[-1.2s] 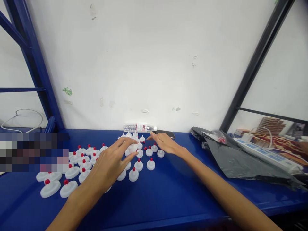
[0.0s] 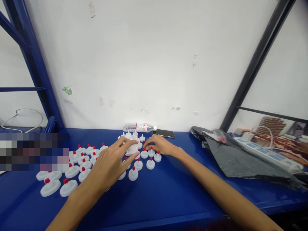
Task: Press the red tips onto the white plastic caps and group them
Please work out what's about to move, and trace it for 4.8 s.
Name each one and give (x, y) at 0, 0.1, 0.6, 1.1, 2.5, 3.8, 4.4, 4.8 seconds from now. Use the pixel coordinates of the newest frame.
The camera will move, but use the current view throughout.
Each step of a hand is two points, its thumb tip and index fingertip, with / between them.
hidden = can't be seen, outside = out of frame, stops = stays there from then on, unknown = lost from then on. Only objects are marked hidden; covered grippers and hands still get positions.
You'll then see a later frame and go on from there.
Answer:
left hand: (137, 151)/(137, 143) (137, 151)/(137, 143) (137, 152)/(137, 144) (137, 152)/(139, 145) (133, 150)/(134, 142) (130, 146)/(133, 144) (130, 147)/(132, 145) (135, 152)/(136, 140)
right hand: (145, 149)/(143, 150) (145, 149)/(144, 151) (151, 146)/(150, 146) (151, 144)/(151, 145) (137, 146)/(132, 148) (145, 141)/(147, 146) (139, 148)/(146, 158) unknown

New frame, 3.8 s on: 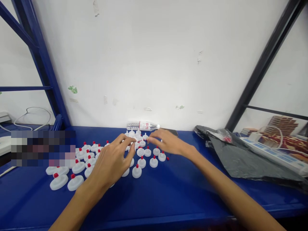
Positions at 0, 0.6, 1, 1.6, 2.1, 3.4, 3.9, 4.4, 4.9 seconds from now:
white plastic cap: hidden hidden hidden hidden hidden hidden (141, 139) (119, 130) (116, 132)
left hand: (134, 144)/(137, 142) (133, 145)/(136, 143) (139, 150)/(140, 138) (132, 144)/(133, 142) (127, 137)/(131, 145) unknown
right hand: (149, 140)/(151, 144) (143, 146)/(150, 156) unknown

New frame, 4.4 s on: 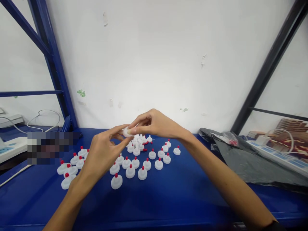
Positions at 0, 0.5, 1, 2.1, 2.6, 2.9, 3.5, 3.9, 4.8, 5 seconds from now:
white plastic cap: (128, 132) (126, 134) (131, 137) (128, 140) (131, 139) (131, 139) (131, 138) (130, 134) (156, 139) (157, 144)
left hand: (134, 136)/(130, 128) (130, 138)/(122, 137) (135, 140)/(128, 135) (133, 144)/(130, 137) (136, 142)/(132, 137) (138, 140)/(132, 135) (138, 141)/(134, 135) (137, 137)/(128, 128) (134, 138)/(133, 128) (134, 138)/(133, 129)
right hand: (132, 131)/(130, 131) (151, 143)/(152, 142) (153, 143)/(151, 143) (138, 142)/(137, 141) (137, 142)/(135, 137) (137, 141)/(135, 137) (139, 138)/(136, 135) (136, 133)/(129, 129) (152, 139)/(158, 141) (153, 141)/(162, 145)

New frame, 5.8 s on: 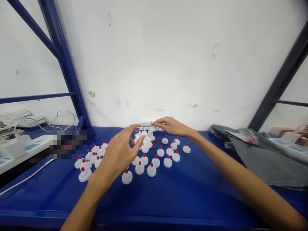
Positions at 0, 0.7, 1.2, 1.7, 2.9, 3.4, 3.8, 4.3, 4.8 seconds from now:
white plastic cap: (139, 135) (136, 134) (136, 135) (137, 135) (157, 146) stops
left hand: (144, 136)/(141, 126) (139, 136)/(140, 126) (140, 137)/(140, 127) (142, 138)/(139, 125) (140, 134)/(140, 124) (147, 140)/(146, 129) (144, 139)/(144, 127) (144, 141)/(142, 130) (141, 141)/(144, 132)
right hand: (154, 124)/(151, 127) (154, 144)/(154, 144) (154, 139)/(153, 139) (141, 131)/(140, 128) (151, 142)/(150, 143) (145, 128)/(143, 130) (165, 132)/(164, 133) (166, 136)/(165, 138) (160, 131)/(160, 132)

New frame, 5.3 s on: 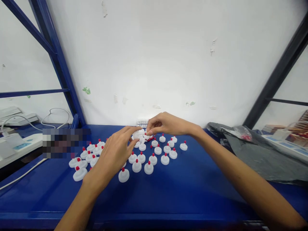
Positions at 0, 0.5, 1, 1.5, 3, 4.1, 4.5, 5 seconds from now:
white plastic cap: (138, 135) (136, 135) (137, 134) (154, 131) hidden hidden (161, 137) (161, 137)
left hand: (138, 138)/(143, 128) (139, 138)/(143, 129) (141, 137)/(143, 122) (141, 136)/(141, 122) (143, 138)/(142, 125) (140, 138)/(136, 133) stops
right hand: (148, 135)/(149, 137) (147, 134)/(149, 136) (146, 137)/(138, 137) (154, 129)/(152, 132) (143, 128)/(142, 136) (149, 136)/(147, 137) (145, 125)/(139, 127) (142, 133)/(143, 128)

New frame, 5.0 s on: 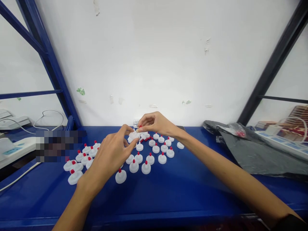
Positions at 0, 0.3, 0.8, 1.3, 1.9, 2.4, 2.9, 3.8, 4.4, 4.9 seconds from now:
white plastic cap: (134, 137) (134, 138) (148, 149) stops
left hand: (138, 138)/(133, 134) (139, 138)/(135, 134) (135, 134)/(132, 126) (134, 134)/(132, 130) (135, 136)/(131, 130) (135, 137)/(132, 131) (136, 138)/(132, 131) (137, 139)/(136, 131) (137, 140)/(137, 132) (141, 140)/(136, 118)
right hand: (138, 133)/(139, 128) (136, 136)/(138, 133) (149, 147)/(149, 146) (141, 143)/(141, 144) (149, 129)/(151, 132) (153, 136)/(151, 136) (155, 137)/(154, 139) (136, 127)/(134, 121) (135, 131)/(133, 125) (136, 130)/(135, 139)

